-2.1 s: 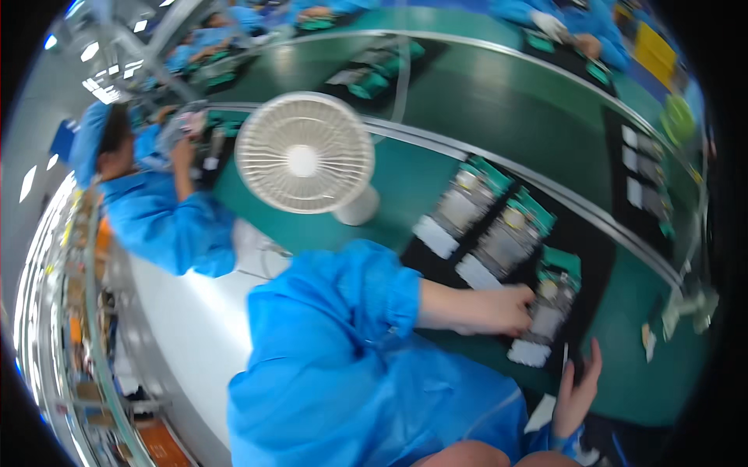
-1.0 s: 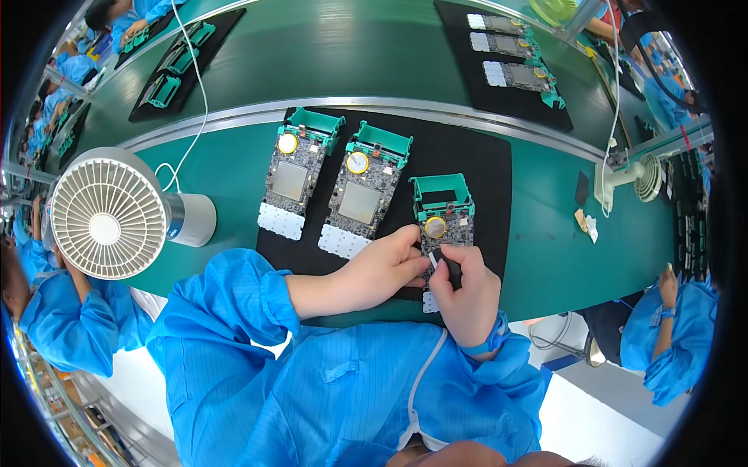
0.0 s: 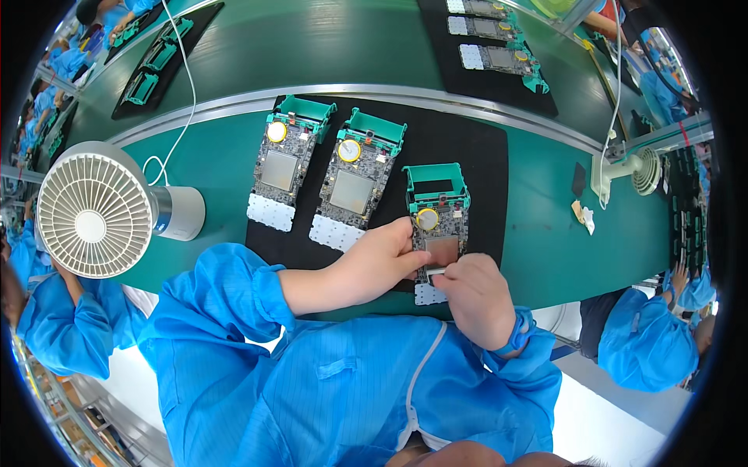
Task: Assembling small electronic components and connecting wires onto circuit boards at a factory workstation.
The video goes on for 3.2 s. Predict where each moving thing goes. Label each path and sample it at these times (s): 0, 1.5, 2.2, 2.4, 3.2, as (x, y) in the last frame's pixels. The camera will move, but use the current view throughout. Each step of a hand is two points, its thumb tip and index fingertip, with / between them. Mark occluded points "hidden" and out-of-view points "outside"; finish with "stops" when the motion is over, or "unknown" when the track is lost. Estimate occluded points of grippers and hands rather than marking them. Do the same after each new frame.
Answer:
circuit board with green bracket: (438, 235) (440, 213) stops
circuit board with green bracket: (284, 165) (284, 165) (299, 147) (302, 157) (293, 186)
small black tool with white tip: (442, 272) (518, 241) (488, 250) (478, 252) (509, 253)
left hand: (423, 257)/(423, 242) (391, 305)/(404, 238) (308, 168)/(270, 121) (313, 180)/(277, 131) (229, 168)/(239, 158)
right hand: (447, 296)/(437, 282) (516, 262)/(509, 249) (466, 281)/(481, 251) (459, 284)/(473, 255) (480, 281)/(503, 247)

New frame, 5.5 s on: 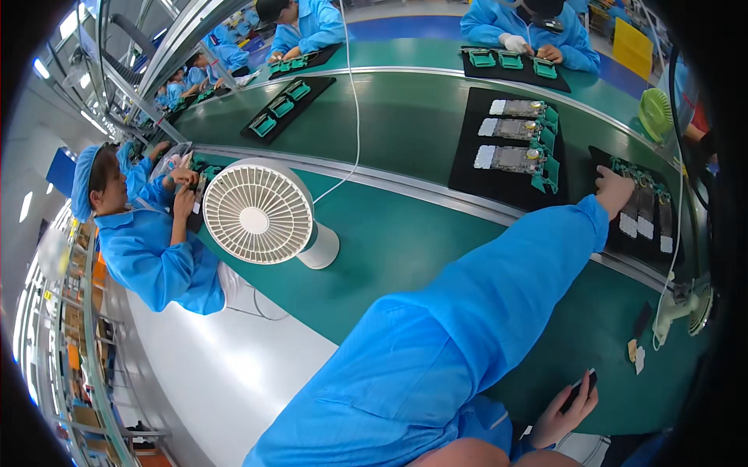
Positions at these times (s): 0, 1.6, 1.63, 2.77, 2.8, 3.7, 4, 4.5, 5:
circuit board with green bracket: (665, 222) (514, 57) stops
circuit board with green bracket: (646, 210) (403, 15) stops
circuit board with green bracket: (630, 208) (398, 26) stops
black foam mat: (637, 212) (408, 24) stops
circuit board with green bracket: (521, 109) (494, 98) (485, 91) (442, 182) stops
circuit board with green bracket: (515, 130) (491, 118) (482, 112) (504, 225) stops
circuit board with green bracket: (515, 160) (494, 146) (486, 140) (561, 248) stops
black foam mat: (510, 149) (492, 141) (484, 135) (489, 246) stops
white desk fan: (257, 214) (257, 214) (257, 214) (257, 214) (257, 214) (250, 157) (250, 158) (253, 134) (251, 141)
small black tool with white tip: (579, 391) (590, 394) (588, 392) (580, 338) (579, 340) (603, 312) (601, 315) stops
left hand: (610, 151)/(579, 138) (438, 124)/(428, 122) (430, 122)/(420, 119) (460, 320)/(462, 331) (456, 324)/(459, 333) (305, 189)/(280, 177) (300, 181)/(290, 174) (300, 167)/(290, 159) (302, 171)/(293, 163)
right hand: (571, 380)/(586, 361) (586, 393)/(599, 374) (585, 390)/(598, 371) (556, 355)/(593, 323) (557, 354)/(597, 322) (588, 333)/(616, 296) (588, 334)/(616, 299) stops

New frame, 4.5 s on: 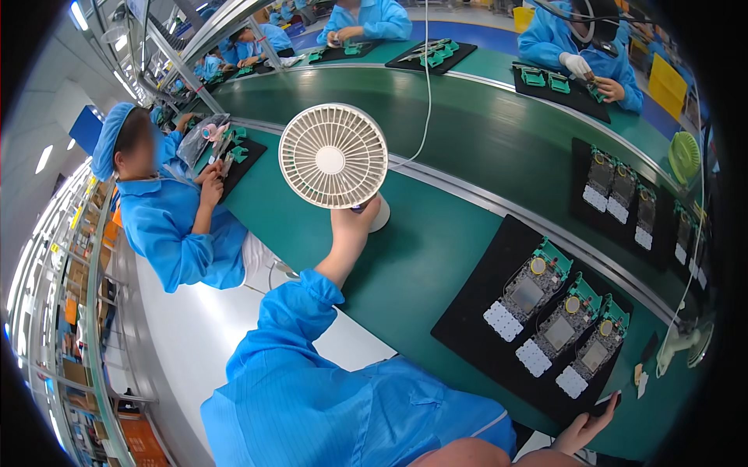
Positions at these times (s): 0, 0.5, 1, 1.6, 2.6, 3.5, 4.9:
circuit board with green bracket: (528, 291) (528, 291) (528, 291) (528, 291) (528, 291) (528, 291) (529, 312)
black foam mat: (532, 318) (532, 318) (532, 318) (532, 318) (532, 318) (544, 327) (549, 316)
small black tool with white tip: (604, 404) (607, 403) (608, 400) (613, 397) (621, 386) (568, 372) (527, 365)
left hand: (378, 203)/(366, 189) (379, 207)/(369, 194) (382, 210)/(373, 197) (441, 296)/(429, 255) (467, 342)/(484, 310) (500, 302)/(505, 283) (502, 338)/(502, 329)
right hand: (590, 415)/(619, 394) (593, 413)/(621, 393) (597, 406)/(624, 389) (601, 404)/(627, 387) (607, 399)/(624, 374) (562, 376)/(591, 355) (520, 365)/(536, 351)

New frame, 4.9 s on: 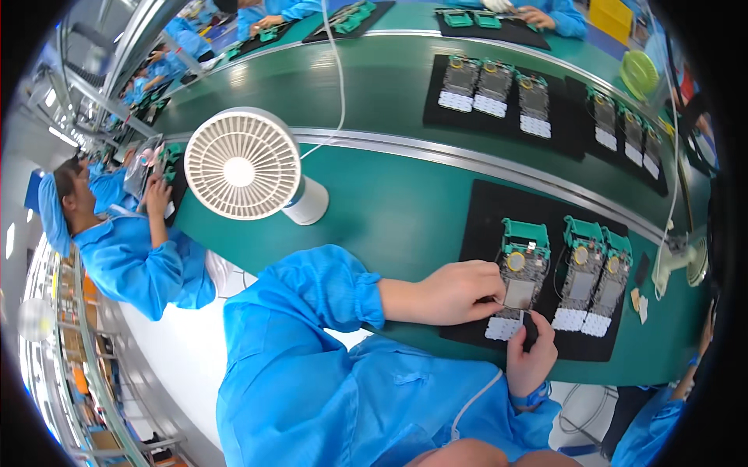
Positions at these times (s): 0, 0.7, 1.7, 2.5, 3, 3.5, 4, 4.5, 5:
circuit board with green bracket: (519, 280) (519, 281) (515, 281) (536, 290) (519, 307) (519, 312) (518, 309) (527, 309) (527, 308)
small black tool with white tip: (528, 329) (532, 330) (515, 331) (537, 344) (562, 304) (541, 278) (541, 274) (550, 304) (565, 290)
left hand: (496, 310)/(493, 301) (498, 315)/(491, 305) (487, 313)/(483, 303) (515, 321)/(540, 298) (495, 275)/(541, 266) (508, 279)/(544, 268) (514, 291)/(539, 261) (525, 292)/(541, 267) (525, 292)/(542, 267)
right hand: (520, 330)/(533, 313) (524, 332)/(543, 315) (509, 330)/(523, 314) (504, 359)/(525, 350) (526, 325)/(544, 313) (527, 300)/(532, 298) (534, 293)/(537, 283) (551, 315)/(556, 281) (569, 297)/(574, 276)

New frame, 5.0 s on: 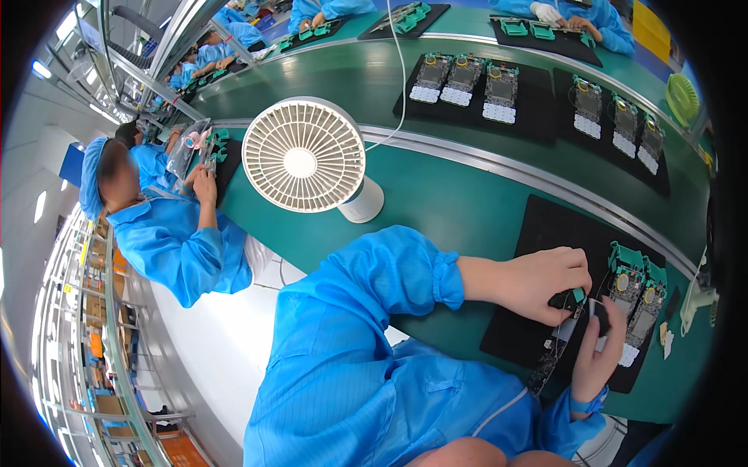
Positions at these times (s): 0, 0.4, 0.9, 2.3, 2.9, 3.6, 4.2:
circuit board with green bracket: (560, 330) (573, 331) (567, 336) (562, 328) (547, 329) (548, 319) (551, 320)
small black tool with white tip: (598, 316) (587, 329) (597, 320) hidden (583, 343) (560, 321) (557, 327)
left hand: (560, 313)/(581, 290) (565, 307)/(594, 300) (555, 303)/(588, 301) (552, 308)/(566, 276) (517, 325)/(559, 295) (517, 334)/(555, 299) (514, 338)/(512, 338)
right hand: (601, 325)/(609, 303) (555, 351)/(580, 332) (579, 332)/(589, 331) (585, 330)/(586, 350) (576, 358)/(577, 348) (532, 340)/(542, 335) (535, 345)/(542, 341)

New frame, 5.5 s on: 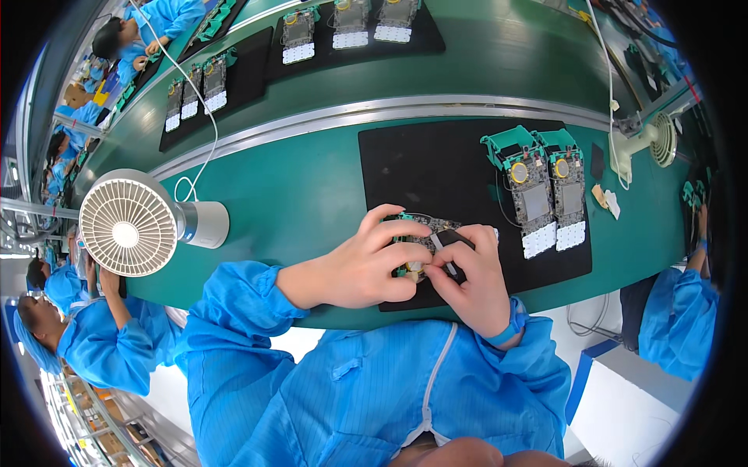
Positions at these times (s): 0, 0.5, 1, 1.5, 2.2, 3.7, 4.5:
circuit board with green bracket: (435, 245) (442, 246) (441, 246) (443, 247) (439, 249) (439, 248) (435, 224)
small black tool with white tip: (448, 246) (460, 255) (432, 278) (438, 281) (445, 286) hidden (441, 243)
left hand: (407, 282)/(396, 286) (408, 282)/(397, 287) (408, 281)/(398, 288) (410, 283)/(399, 290) (408, 285)/(398, 285) (405, 278)/(440, 232) (422, 246)/(431, 234)
right hand: (430, 271)/(438, 266) (441, 282)/(441, 270) (435, 282)/(434, 271) (434, 288)/(430, 280) (441, 291)/(444, 281) (484, 250)/(479, 223) (435, 245)/(440, 229)

